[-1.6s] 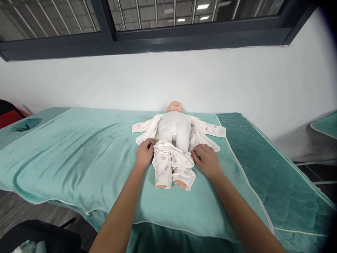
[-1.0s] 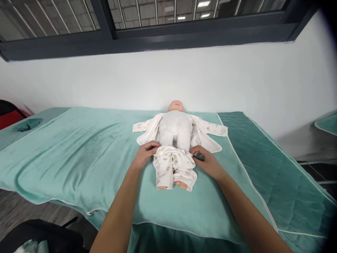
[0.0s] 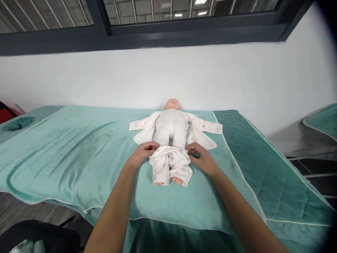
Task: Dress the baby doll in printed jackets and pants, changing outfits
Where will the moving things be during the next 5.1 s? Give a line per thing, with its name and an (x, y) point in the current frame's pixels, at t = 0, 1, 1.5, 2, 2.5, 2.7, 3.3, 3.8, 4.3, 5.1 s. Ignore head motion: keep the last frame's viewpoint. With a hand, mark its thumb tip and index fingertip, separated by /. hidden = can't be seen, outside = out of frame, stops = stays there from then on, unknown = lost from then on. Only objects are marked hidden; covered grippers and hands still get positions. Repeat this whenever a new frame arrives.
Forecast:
white printed baby pants: (171, 164) (172, 164) (171, 162) (169, 159) (172, 160) (172, 158) stops
left hand: (158, 152)/(160, 150) (159, 156)/(163, 151) (158, 151)/(156, 150) (150, 139)/(148, 140) (162, 146)/(161, 143) (167, 145)/(167, 140) (162, 122)/(157, 125) (164, 128)/(161, 130) (160, 131)/(162, 132) (161, 130)/(156, 134)
right hand: (188, 154)/(187, 152) (189, 148)/(189, 151) (188, 144)/(187, 145) (185, 146)/(184, 146) (187, 142)/(187, 143) (183, 138)/(183, 138) (188, 135)/(189, 137) (186, 135)/(187, 136) (180, 131)/(181, 134) (186, 129)/(188, 130)

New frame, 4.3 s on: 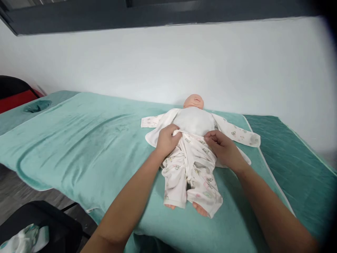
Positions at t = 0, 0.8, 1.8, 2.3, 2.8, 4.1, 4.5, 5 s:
left hand: (178, 134)/(180, 134) (180, 132)/(173, 136) (176, 137)/(177, 133) (174, 133)/(170, 131) (178, 126)/(181, 124) (183, 140)/(184, 127) (183, 136)/(185, 128) (181, 130)/(183, 128)
right hand: (206, 138)/(206, 141) (214, 135)/(217, 137) (206, 141)/(208, 137) (205, 140)/(206, 137) (204, 135)/(203, 127) (209, 133)/(206, 128) (207, 135)/(204, 128) (208, 135)/(205, 133)

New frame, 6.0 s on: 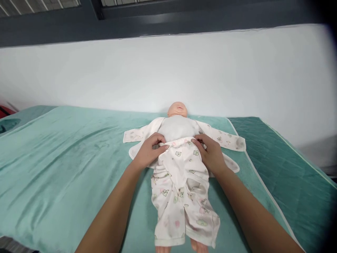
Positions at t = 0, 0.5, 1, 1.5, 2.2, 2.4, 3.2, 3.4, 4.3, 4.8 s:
white printed baby pants: (181, 186) (180, 179) (180, 175) (179, 173) (177, 173) (177, 172) (179, 173) (179, 173) (179, 170) (180, 169)
left hand: (168, 145)/(165, 145) (167, 129)/(162, 133) (171, 132)/(166, 131) (168, 121)/(163, 124) (162, 128)/(161, 131) (160, 132)/(159, 135) (165, 142)/(165, 136) (164, 141)/(167, 137) (166, 141)/(166, 134) (168, 144)/(169, 137)
right hand: (194, 141)/(193, 141) (191, 131)/(191, 135) (190, 126)/(192, 133) (186, 123)/(191, 130) (190, 128)/(191, 128) (194, 131)/(193, 130) (192, 142)/(190, 141) (193, 141)/(190, 139) (195, 140)/(195, 137) unknown

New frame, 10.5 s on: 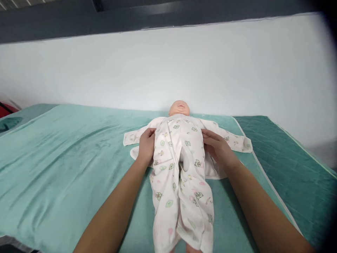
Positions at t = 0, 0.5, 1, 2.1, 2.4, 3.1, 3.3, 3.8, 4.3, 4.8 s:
white printed baby pants: (179, 176) (178, 175) (177, 171) (181, 173) (181, 175) (182, 174) (181, 173) (184, 186) (180, 184) (176, 202)
left hand: (158, 134)/(160, 132) (172, 121)/(172, 123) (174, 123)/(170, 125) (171, 121)/(178, 119) (166, 124)/(169, 124) (162, 126)/(163, 124) (159, 134)/(164, 125) (157, 186)/(163, 180) outside outside
right hand: (202, 140)/(196, 131) (189, 123)/(190, 124) (187, 127)/(188, 132) (188, 122)/(184, 119) (191, 124)/(185, 120) (195, 129)/(190, 121) (197, 133)/(192, 124) (212, 195)/(203, 172) (177, 239)/(172, 222) outside

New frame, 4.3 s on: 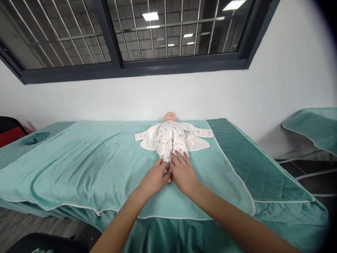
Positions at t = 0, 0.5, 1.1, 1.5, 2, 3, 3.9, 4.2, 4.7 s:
white printed baby pants: (172, 144) (169, 144) (171, 148) (172, 149) (172, 146) (172, 149) (174, 152) stops
left hand: (169, 173)/(169, 174) (165, 169)/(164, 176) (159, 179)/(159, 183) (161, 183)/(159, 188) (177, 172)/(181, 169) (174, 177)/(178, 178) (166, 182)/(167, 178) (165, 182)/(174, 180) (162, 180)/(166, 176)
right hand: (173, 171)/(170, 167) (171, 171)/(168, 169) (175, 176)/(173, 179) (175, 185)/(172, 187) (188, 174)/(188, 175) (192, 177)/(191, 179) (192, 169)/(192, 176) (196, 168)/(194, 171) (197, 169)/(195, 172)

